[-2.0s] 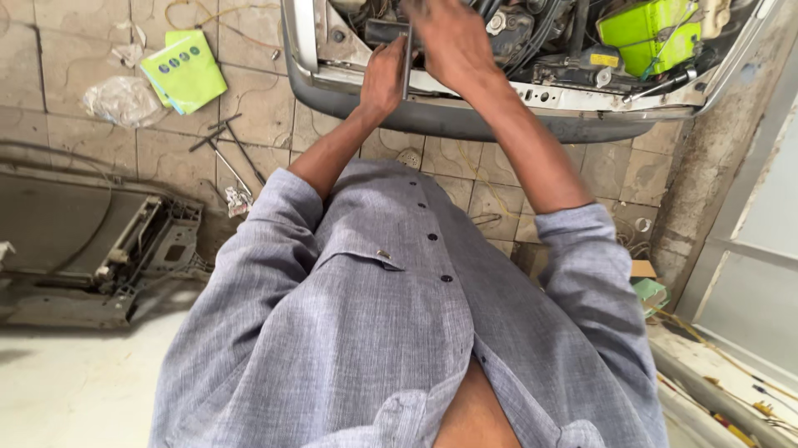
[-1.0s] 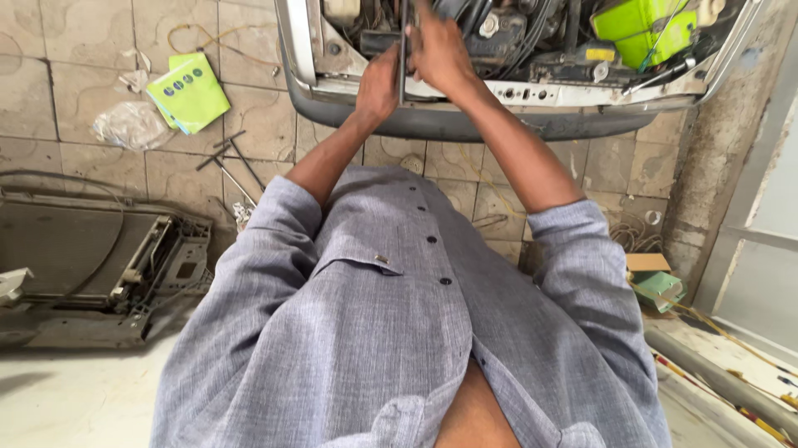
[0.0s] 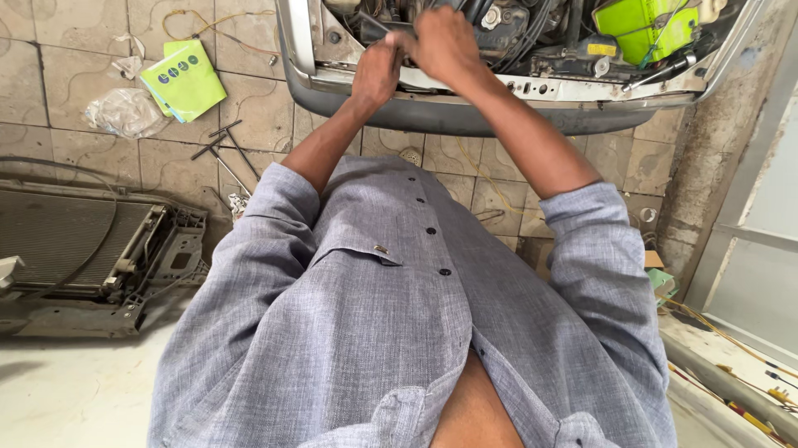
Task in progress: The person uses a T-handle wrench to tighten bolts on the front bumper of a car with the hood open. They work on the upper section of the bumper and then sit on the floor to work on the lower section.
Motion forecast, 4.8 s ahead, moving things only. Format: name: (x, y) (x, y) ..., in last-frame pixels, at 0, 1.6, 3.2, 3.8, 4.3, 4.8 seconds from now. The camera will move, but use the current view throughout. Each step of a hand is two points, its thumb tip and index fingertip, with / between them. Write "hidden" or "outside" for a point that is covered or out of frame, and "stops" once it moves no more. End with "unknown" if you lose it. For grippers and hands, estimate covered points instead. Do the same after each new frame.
dark metal T-handle socket wrench: (397, 37) (393, 62) (412, 67) (475, 192) (537, 221) (548, 190)
left hand: (398, 52)/(399, 48) (385, 60)/(385, 58) (409, 73)/(413, 55) (476, 201)/(468, 195) (521, 211)/(524, 203) (530, 179)/(531, 174)

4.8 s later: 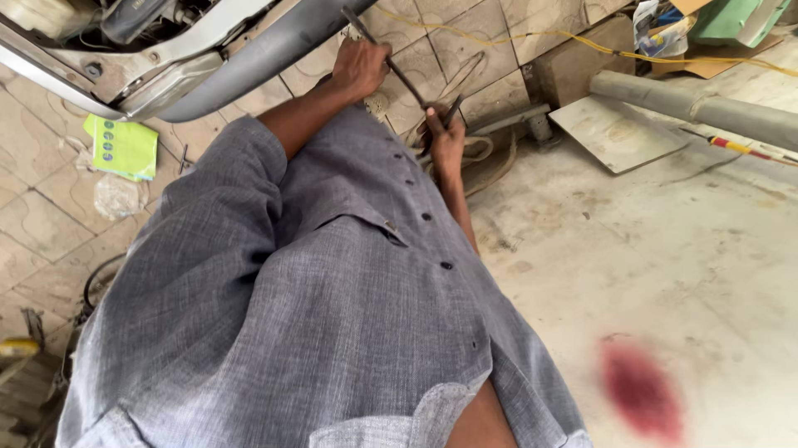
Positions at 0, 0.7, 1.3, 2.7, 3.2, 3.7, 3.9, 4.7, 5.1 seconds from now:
dark metal T-handle socket wrench: (401, 76) (456, 54) (500, 36) outside outside outside outside outside outside
left hand: (384, 69)/(383, 59) (440, 51)/(442, 43) (491, 23)/(488, 16) outside unknown
right hand: (430, 110)/(423, 107) (497, 90)/(485, 87) (537, 78)/(524, 73) outside outside outside outside outside outside

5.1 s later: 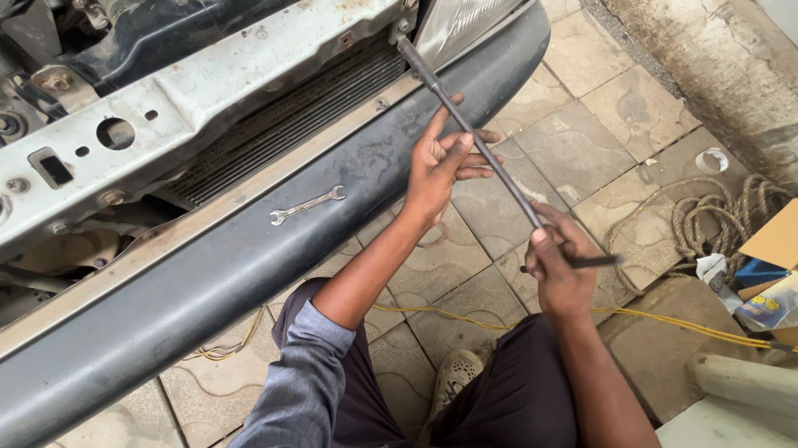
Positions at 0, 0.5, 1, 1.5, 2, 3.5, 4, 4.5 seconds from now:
dark metal T-handle socket wrench: (487, 154) (488, 154) (484, 156) (499, 158) (502, 159) (493, 164) (493, 158) (525, 173)
left hand: (470, 133)/(459, 94) (469, 127)/(460, 88) (475, 135)/(462, 91) (480, 132)/(462, 85) (480, 112)/(477, 98) (439, 68)/(458, 90) (454, 77)/(470, 96) (503, 120)/(502, 120)
right hand: (537, 229)/(533, 207) (528, 233)/(535, 205) (522, 240)/(517, 222) (633, 248)/(584, 223) (547, 247)/(543, 238) (589, 257)/(614, 239) (577, 252)/(580, 245) (595, 260)/(601, 241)

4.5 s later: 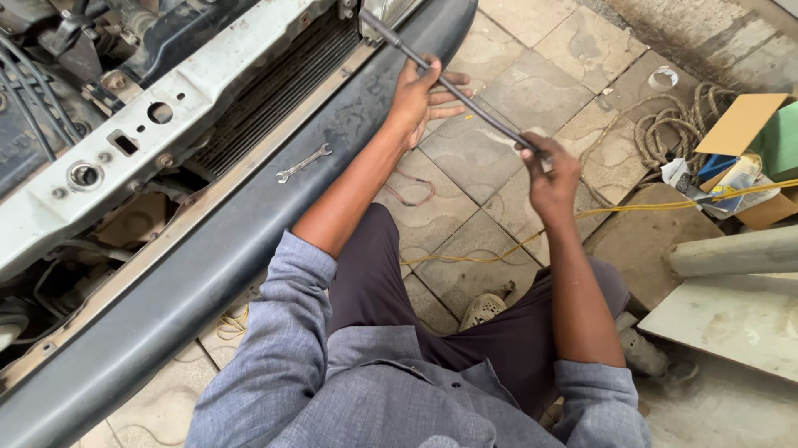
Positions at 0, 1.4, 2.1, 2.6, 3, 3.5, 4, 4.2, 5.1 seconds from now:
dark metal T-handle socket wrench: (458, 95) (439, 84) (439, 87) (441, 86) (445, 81) (437, 80) (442, 83) (438, 79) (440, 90)
left hand: (433, 58)/(435, 60) (417, 48)/(414, 57) (399, 35)/(412, 43) (390, 28)/(406, 42) (409, 42)/(427, 52) (405, 37)/(422, 52) (394, 27)/(408, 40) (394, 28)/(409, 39) (382, 22)/(402, 38)
right hand: (522, 148)/(523, 133) (512, 140)/(498, 136) (500, 140)/(497, 123) (532, 138)/(535, 120) (506, 133)/(512, 123) (511, 140)/(523, 130) (531, 139)/(544, 130) (510, 134)/(513, 129) (501, 160)/(503, 151)

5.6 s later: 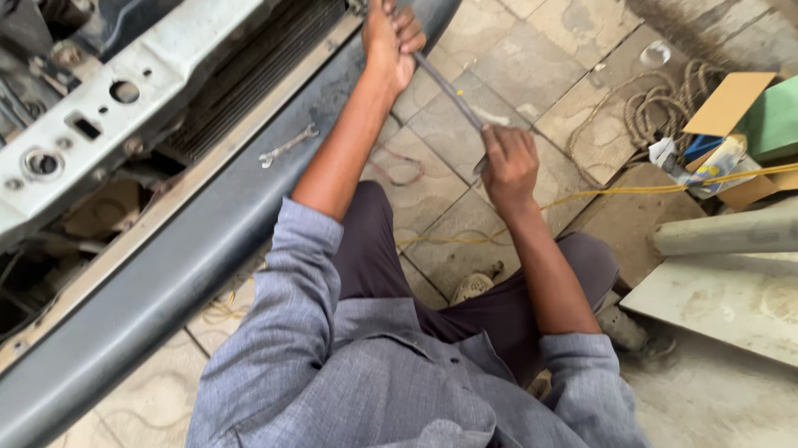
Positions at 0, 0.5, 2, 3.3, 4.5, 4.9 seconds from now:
dark metal T-handle socket wrench: (434, 73) (463, 63) (460, 31) (458, 44) (466, 42) (412, 116)
left hand: outside/(393, 11) (418, 4)/outside outside outside outside (369, 91)/(371, 73)
right hand: (488, 140)/(489, 128) (517, 137)/(520, 119) (519, 73)/(510, 64) (512, 103)/(526, 87) (522, 113)/(525, 93) (506, 156)/(502, 146)

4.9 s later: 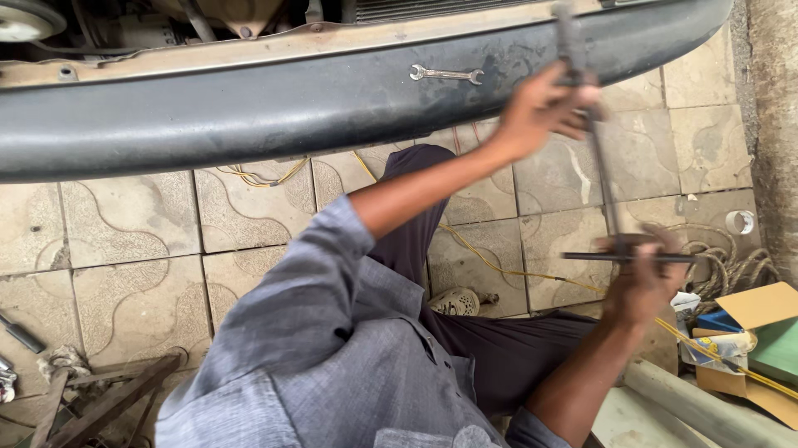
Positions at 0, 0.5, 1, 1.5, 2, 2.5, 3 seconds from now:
dark metal T-handle socket wrench: (595, 143) (433, 159) (393, 147) (391, 144) (391, 149) (394, 141) (404, 151)
left hand: (590, 94)/(598, 76) (419, 95)/(428, 90) (388, 83)/(402, 67) (381, 75)/(393, 60) (380, 68)/(391, 53) (374, 57)/(397, 45) (366, 44)/(393, 44)
right hand: (642, 242)/(642, 229) (456, 268)/(460, 240) (405, 268)/(412, 237) (415, 267)/(415, 232) (404, 292)/(411, 229) (404, 261)/(394, 238) (450, 299)/(430, 244)

